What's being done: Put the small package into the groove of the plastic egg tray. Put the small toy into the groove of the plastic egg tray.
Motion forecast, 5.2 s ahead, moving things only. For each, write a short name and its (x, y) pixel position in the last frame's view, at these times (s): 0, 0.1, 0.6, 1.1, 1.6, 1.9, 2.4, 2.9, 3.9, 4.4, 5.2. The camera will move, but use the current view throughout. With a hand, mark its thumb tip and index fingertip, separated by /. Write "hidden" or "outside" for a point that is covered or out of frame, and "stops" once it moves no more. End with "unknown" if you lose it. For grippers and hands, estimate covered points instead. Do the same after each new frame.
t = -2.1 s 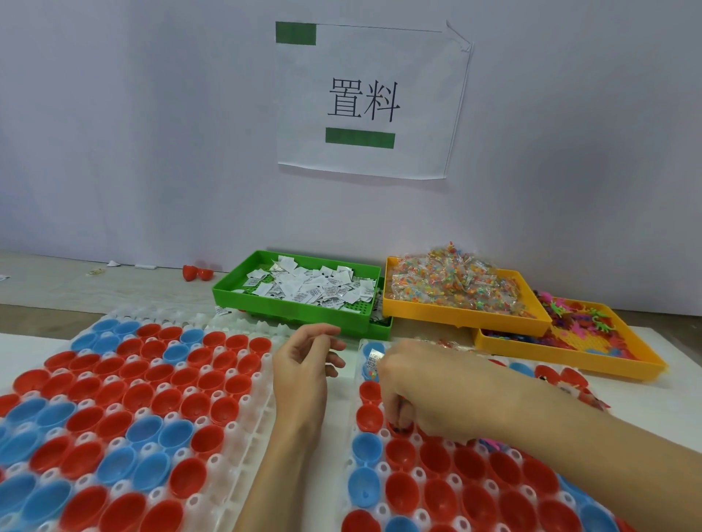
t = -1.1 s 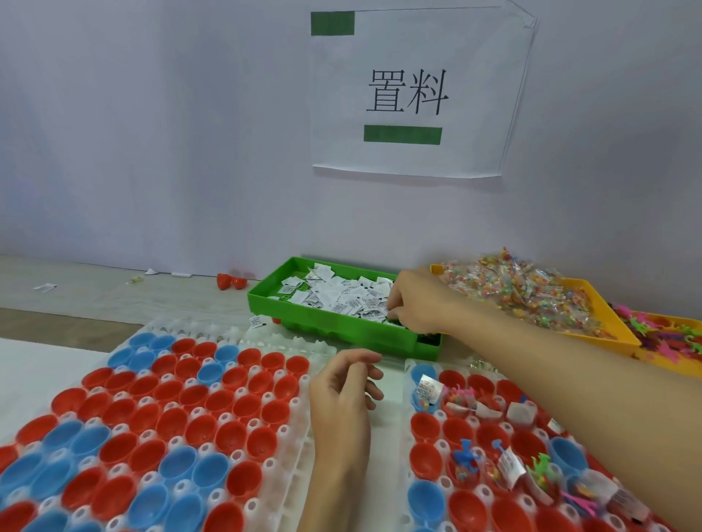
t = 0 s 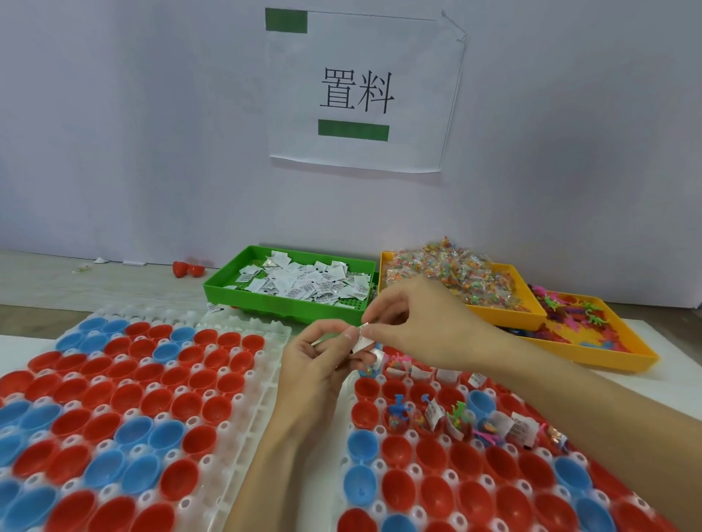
small white printed sachet: (363, 339) (368, 344) (404, 399) (397, 414) stops
small red plastic toy: hidden hidden hidden hidden hidden hidden hidden hidden hidden (548, 326) (541, 284)
left hand: (358, 334)/(356, 330) (367, 336)/(361, 336) (319, 332)/(333, 335) (319, 335)/(334, 336) (330, 338)/(345, 336) (338, 345)/(356, 343) (332, 350)/(353, 347) (333, 349)/(354, 345) (333, 350)/(358, 350) stops
right hand: (357, 325)/(359, 323) (366, 329)/(365, 329) (395, 383)/(391, 382) (393, 391)/(378, 394) (411, 346)/(403, 345) (600, 291)/(580, 286) (575, 319)/(575, 312) (587, 327)/(573, 315) (581, 322)/(564, 309) (547, 334)/(543, 328) (556, 279)/(546, 271)

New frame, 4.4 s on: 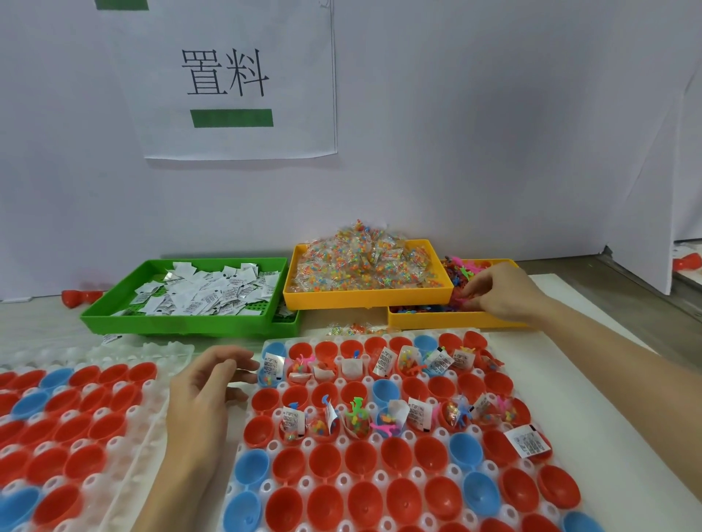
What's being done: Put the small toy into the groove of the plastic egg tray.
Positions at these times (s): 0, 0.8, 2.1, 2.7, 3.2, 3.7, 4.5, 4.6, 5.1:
small red plastic toy: (465, 295) (429, 260) (286, 343) (264, 401) (261, 422) stops
left hand: (231, 364)/(255, 359) (232, 364)/(255, 358) (283, 341)/(283, 324) (262, 390)/(263, 388) (263, 410)/(264, 411) (267, 403)/(268, 397) (204, 368)/(224, 367) (199, 367)/(220, 365) (191, 357)/(221, 353)
right hand: (463, 304)/(458, 298) (437, 255)/(428, 247) (297, 346)/(287, 358) (332, 314)/(322, 325) (347, 302)/(335, 313) (373, 285)/(360, 292) (442, 246)/(427, 241) (404, 243)/(398, 235) (357, 283)/(357, 280)

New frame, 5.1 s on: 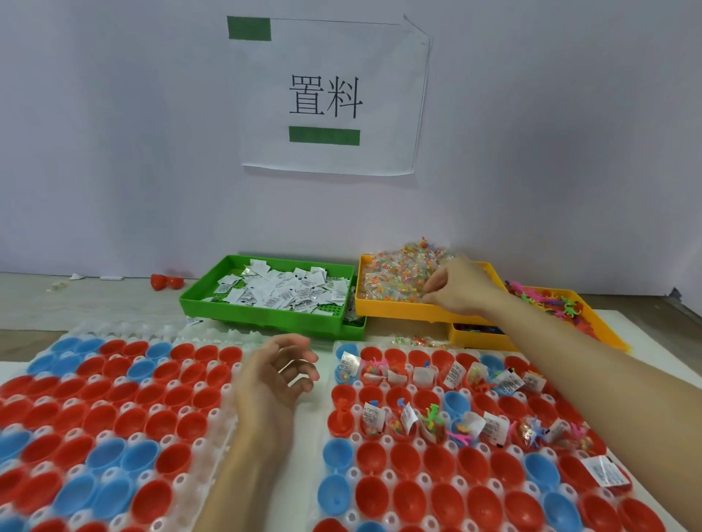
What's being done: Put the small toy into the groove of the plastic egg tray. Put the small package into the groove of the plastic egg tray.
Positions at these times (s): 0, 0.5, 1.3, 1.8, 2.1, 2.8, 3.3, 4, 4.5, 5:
clear packet of colored beads: (423, 296) (444, 269) (338, 345) (344, 353) (344, 385) (343, 424) stops
left hand: (281, 347)/(307, 347) (296, 347)/(316, 346) (336, 347)/(337, 337) (346, 360)/(339, 351) (301, 337)/(300, 318) (318, 343)/(316, 335) (312, 341)/(316, 334) (298, 346)/(317, 344) stops
right hand: (423, 297)/(422, 294) (452, 261)/(442, 258) (341, 337)/(325, 332) (344, 343)/(338, 333) (348, 374)/(335, 372) (342, 403)/(328, 425) (327, 413)/(319, 419) (305, 301)/(296, 290) (320, 303)/(311, 302) (317, 286)/(312, 288)

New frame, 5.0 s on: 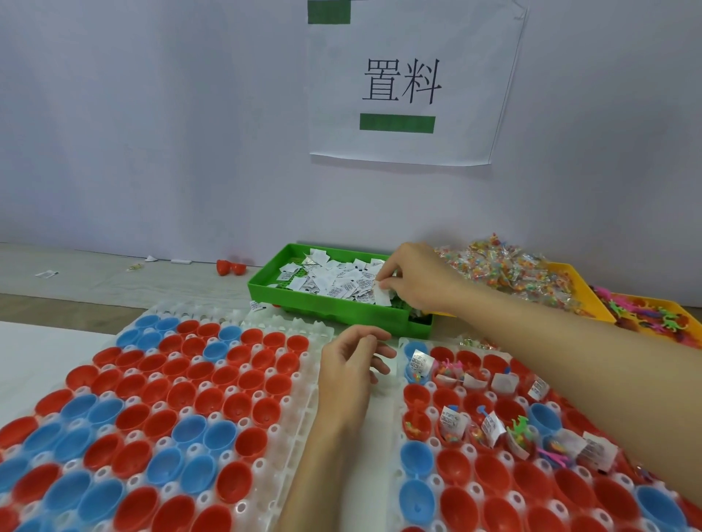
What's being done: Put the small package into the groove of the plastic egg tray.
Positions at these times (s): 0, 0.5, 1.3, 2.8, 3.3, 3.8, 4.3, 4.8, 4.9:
small white printed sachet: (382, 294) (399, 287) (372, 297) (419, 369) (406, 355) (420, 399) (418, 417) stops
left hand: (368, 341)/(391, 340) (370, 340)/(397, 337) (391, 333)/(381, 299) (409, 355)/(424, 364) (402, 367)/(400, 353) (391, 370)/(395, 361) (381, 371)/(390, 362) (381, 372)/(391, 362) (380, 382)/(391, 369)
right hand: (383, 280)/(377, 282) (401, 272)/(398, 270) (376, 281)/(373, 281) (423, 366)/(416, 360) (408, 355)/(404, 344) (416, 395)/(409, 394) (419, 391)/(399, 403) (418, 390)/(397, 405) (418, 393)/(402, 410)

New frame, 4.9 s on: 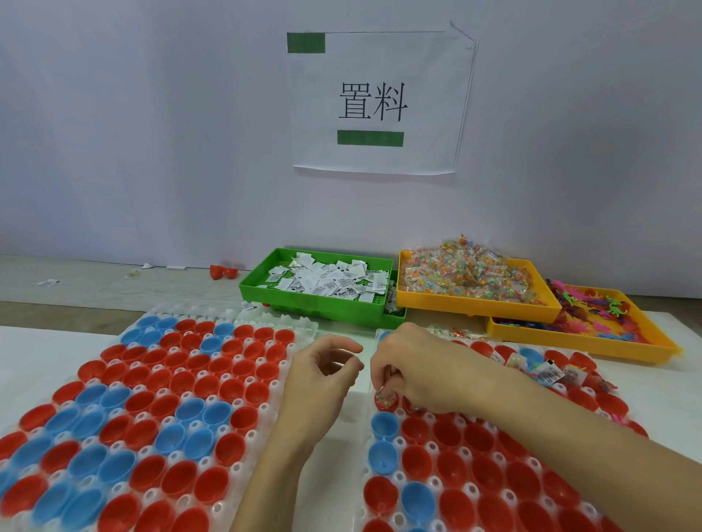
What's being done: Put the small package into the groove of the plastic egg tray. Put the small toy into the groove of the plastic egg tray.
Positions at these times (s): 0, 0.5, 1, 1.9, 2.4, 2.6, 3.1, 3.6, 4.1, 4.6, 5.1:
small blue plastic toy: hidden hidden hidden hidden hidden hidden hidden hidden (566, 369) (543, 387) (557, 396)
left hand: (354, 364)/(363, 352) (389, 403)/(374, 378) (387, 390)/(382, 393) (363, 427)/(357, 391) (585, 309)/(583, 308) (640, 316)/(638, 319) (620, 335)/(611, 330) (625, 294)/(629, 307) (548, 367)/(569, 370) (529, 374)/(560, 376) (542, 383)/(574, 390)
right hand: (387, 372)/(373, 387) (387, 365)/(367, 375) (385, 345)/(371, 345) (701, 355)/(681, 340) (637, 352)/(626, 337) (640, 352)/(626, 339) (655, 352)/(645, 333) (656, 353)/(643, 336) (660, 374)/(641, 366) (635, 461)/(655, 430) (636, 449)/(638, 428)

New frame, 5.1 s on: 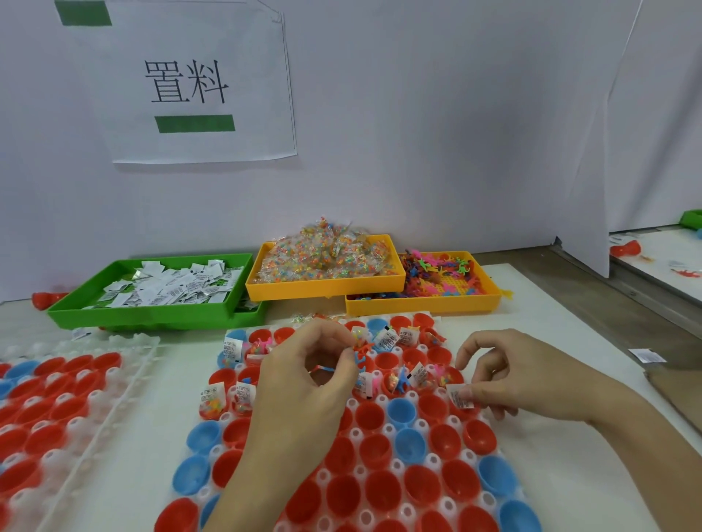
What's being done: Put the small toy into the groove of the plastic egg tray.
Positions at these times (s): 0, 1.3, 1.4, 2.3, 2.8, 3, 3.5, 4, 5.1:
small blue plastic toy: (356, 361) (363, 369) (363, 369) (365, 368) (394, 384) (440, 411) (477, 409) (392, 367) (408, 381)
white sachet with black print: (461, 396) (462, 361) (465, 362) (446, 364) stops
left hand: (349, 351)/(366, 351) (353, 360)/(368, 360) (355, 360)/(368, 360) (359, 359)/(373, 358) (383, 370)/(412, 366) (433, 387)/(457, 386) (464, 382)/(483, 385) (378, 352)/(392, 352) (397, 365)/(413, 367)
right hand: (450, 392)/(456, 372) (461, 350)/(449, 360) (463, 348)/(448, 357) (444, 353)/(417, 341) (447, 341)/(429, 325) (457, 326)/(441, 314) (466, 321)/(450, 314) (482, 347)/(465, 366) (458, 427)/(457, 417)

